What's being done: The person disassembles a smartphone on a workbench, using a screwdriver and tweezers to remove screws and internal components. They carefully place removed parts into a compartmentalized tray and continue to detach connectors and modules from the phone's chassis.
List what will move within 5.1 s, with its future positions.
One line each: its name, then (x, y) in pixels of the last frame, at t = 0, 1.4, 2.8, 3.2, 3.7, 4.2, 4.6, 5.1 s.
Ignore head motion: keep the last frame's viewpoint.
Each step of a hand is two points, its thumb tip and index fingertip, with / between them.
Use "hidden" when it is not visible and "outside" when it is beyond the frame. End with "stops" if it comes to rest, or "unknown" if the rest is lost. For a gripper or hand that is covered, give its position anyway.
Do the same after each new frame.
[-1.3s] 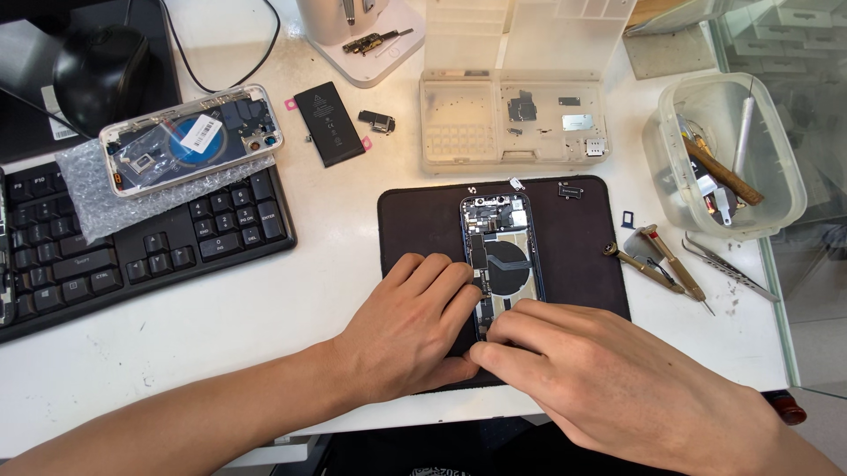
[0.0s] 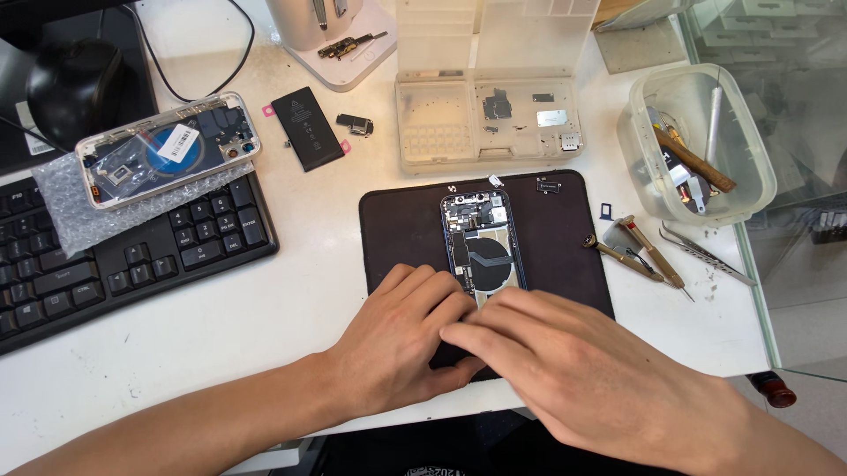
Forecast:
gold screwdriver with blue band: hidden (540, 289) (521, 332) (520, 331) (506, 334) hidden hidden hidden
left hand: (472, 367)/(462, 319) (466, 322)/(461, 309) (483, 368)/(483, 334) (483, 361)/(481, 340) (482, 363)/(482, 342) (477, 356)/(475, 345) (475, 357)/(472, 343) (476, 356)/(473, 335)
right hand: (506, 374)/(461, 322) (528, 310)/(542, 238) (521, 342)/(542, 310) (515, 342)/(534, 308) (504, 353)/(526, 321) (531, 382)/(513, 351) (533, 396)/(500, 346) (521, 366)/(488, 325)

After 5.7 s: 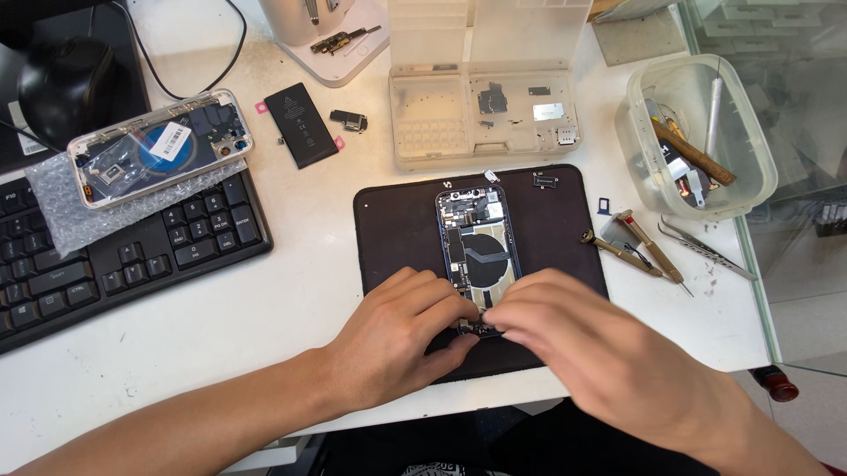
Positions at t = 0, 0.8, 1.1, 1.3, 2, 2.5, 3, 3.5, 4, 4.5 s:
gold screwdriver with blue band: hidden (547, 285) (541, 286) (573, 275) (597, 276) (554, 325) (531, 325) hidden hidden hidden
tiny silver screw: hidden (481, 311) (476, 310) (462, 294) (416, 240) (385, 203) stops
left hand: (470, 348)/(469, 325) (478, 327)/(469, 309) (474, 324)/(464, 311) (425, 268)/(424, 259) (373, 201)/(374, 182) (479, 349)/(482, 320) stops
right hand: (531, 347)/(504, 312) (541, 293)/(556, 248) (538, 291)/(550, 249) (564, 276)/(588, 236) (603, 269)/(652, 227) (529, 324)/(575, 286) (513, 329)/(552, 293) (541, 363)/(531, 345) (519, 356)/(493, 294) (523, 357)/(499, 295)

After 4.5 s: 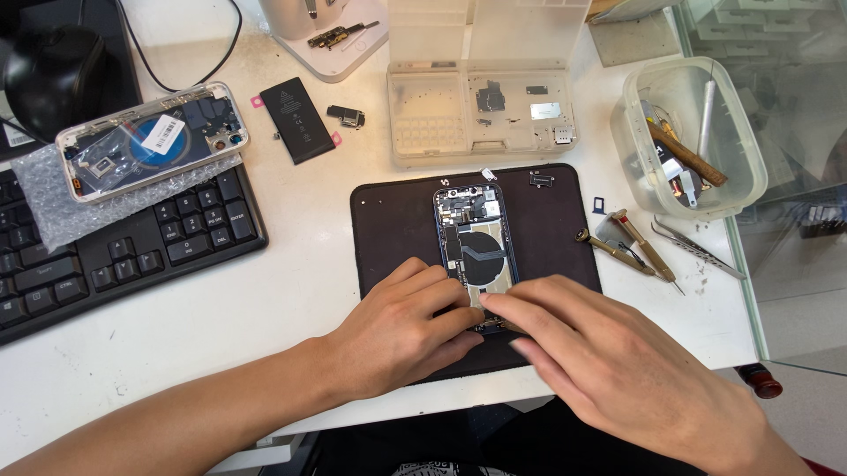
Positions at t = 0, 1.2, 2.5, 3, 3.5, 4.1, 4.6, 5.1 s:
gold screwdriver with blue band: hidden (567, 270) (556, 310) (530, 309) hidden hidden hidden hidden
left hand: (475, 351)/(475, 325) (392, 214)/(388, 205) (471, 344)/(471, 320) (468, 346)/(469, 322) (466, 343)/(462, 321) (464, 344)/(461, 320) (461, 341)/(459, 319) (455, 323)/(455, 309)
right hand: (518, 357)/(495, 295) (551, 279)/(592, 214) (542, 311)/(577, 284) (521, 322)/(546, 301) (529, 341)/(551, 324) (523, 332)/(520, 298) (532, 343)/(514, 298) (546, 343)/(516, 304)

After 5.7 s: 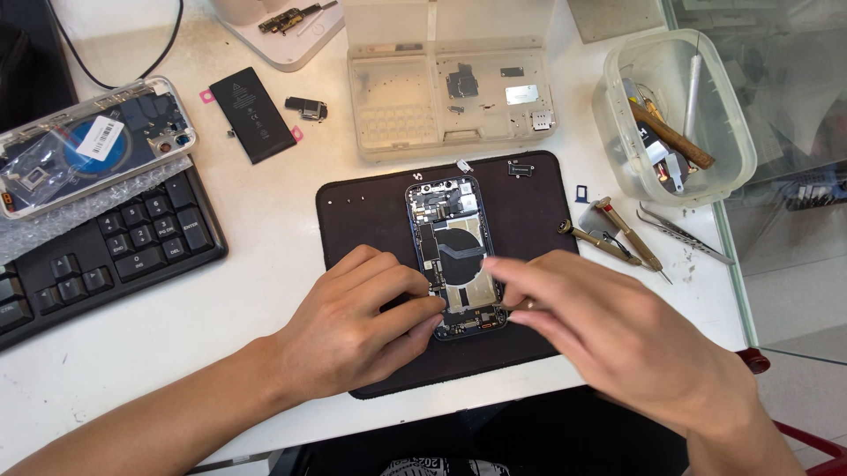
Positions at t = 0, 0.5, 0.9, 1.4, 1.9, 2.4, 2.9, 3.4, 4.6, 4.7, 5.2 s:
gold screwdriver with blue band: (528, 304) (532, 269) (546, 253) (592, 254) (655, 225) (650, 232) (647, 226) (646, 233) (522, 327) (536, 329) (592, 283)
tiny silver screw: hidden (458, 301) (438, 274) (414, 241) (390, 209) stops
left hand: (433, 327)/(438, 310) (451, 323)/(441, 291) (395, 240)/(388, 230) (373, 208)/(373, 190) (435, 319)/(419, 268) (429, 314)/(421, 274) (399, 290)/(390, 271) (417, 310)/(420, 283) (440, 345)/(454, 316) (438, 343)/(453, 315) (417, 339)/(434, 320)
right hand: (519, 330)/(501, 260) (517, 283)/(559, 189) (529, 265)/(587, 183) (577, 257)/(646, 196) (653, 256)/(668, 204) (644, 243)/(650, 224) (635, 260)/(638, 244) (659, 251)/(652, 225) (541, 340)/(547, 321) (553, 341)/(560, 322) (599, 296)/(608, 285)

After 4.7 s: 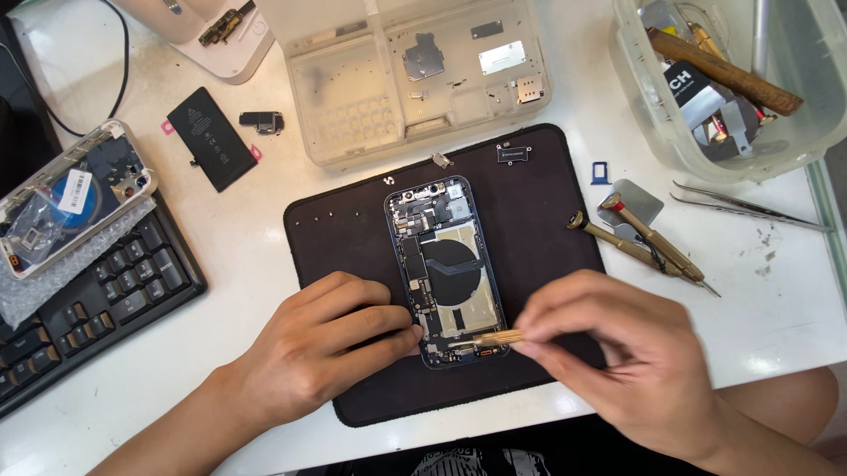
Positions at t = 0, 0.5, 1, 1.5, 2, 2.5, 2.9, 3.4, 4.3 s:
opened blue smartphone chassis: (447, 272) (447, 272) (447, 272) (447, 272) (447, 272) (447, 272) (447, 272) (433, 281) (432, 282)
gold screwdriver with blue band: (507, 337) (576, 277) (589, 270) stops
brass screwdriver with dark cap: (619, 245) (619, 245) (547, 215) (523, 314) (473, 334) (472, 332) (471, 334) (466, 341) (463, 344)
left hand: (401, 361)/(413, 330) (382, 356)/(397, 336) (378, 359)/(395, 338) (389, 368)/(393, 339) (397, 364)/(399, 339) unknown
right hand: (526, 349)/(530, 330) (584, 291)/(589, 280) (563, 239)/(559, 208) (526, 310)/(529, 295) (480, 345)/(481, 334) (472, 344)/(475, 333) (466, 342)/(471, 328) (460, 351)/(462, 333) (464, 363)/(455, 316)

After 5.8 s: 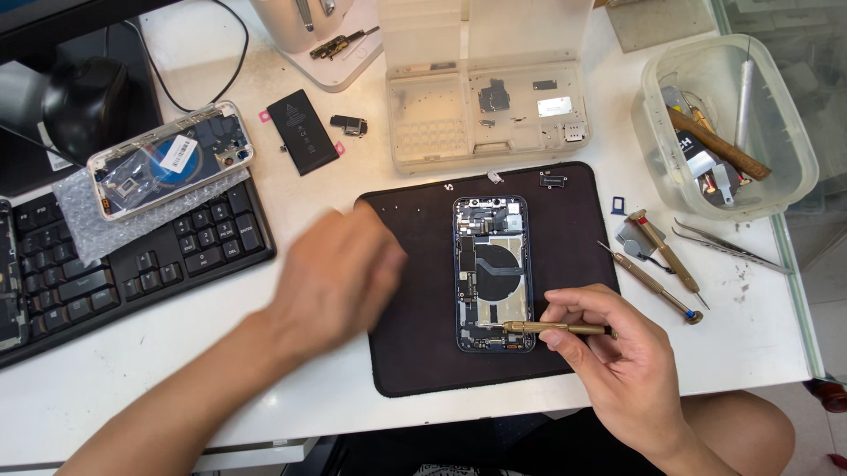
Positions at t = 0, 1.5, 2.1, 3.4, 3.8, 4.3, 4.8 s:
opened blue smartphone chassis: (494, 274) (484, 276) (495, 295) (500, 288) stops
brass screwdriver with dark cap: (556, 328) (717, 266) (727, 272) stops
gold screwdriver with red band: (667, 255) (667, 255) (667, 255) (592, 306) (585, 304) stops
left hand: (396, 256)/(385, 252) (423, 318)/(454, 294) (513, 370)/(531, 335) (510, 326)/(508, 250) (487, 304)/(509, 254) stops
right hand: (549, 338)/(549, 298) (714, 279)/(715, 268) (716, 273)/(720, 257) (596, 317)/(607, 315) (591, 316)/(595, 313) (587, 315)/(582, 308) (584, 316)/(582, 307)

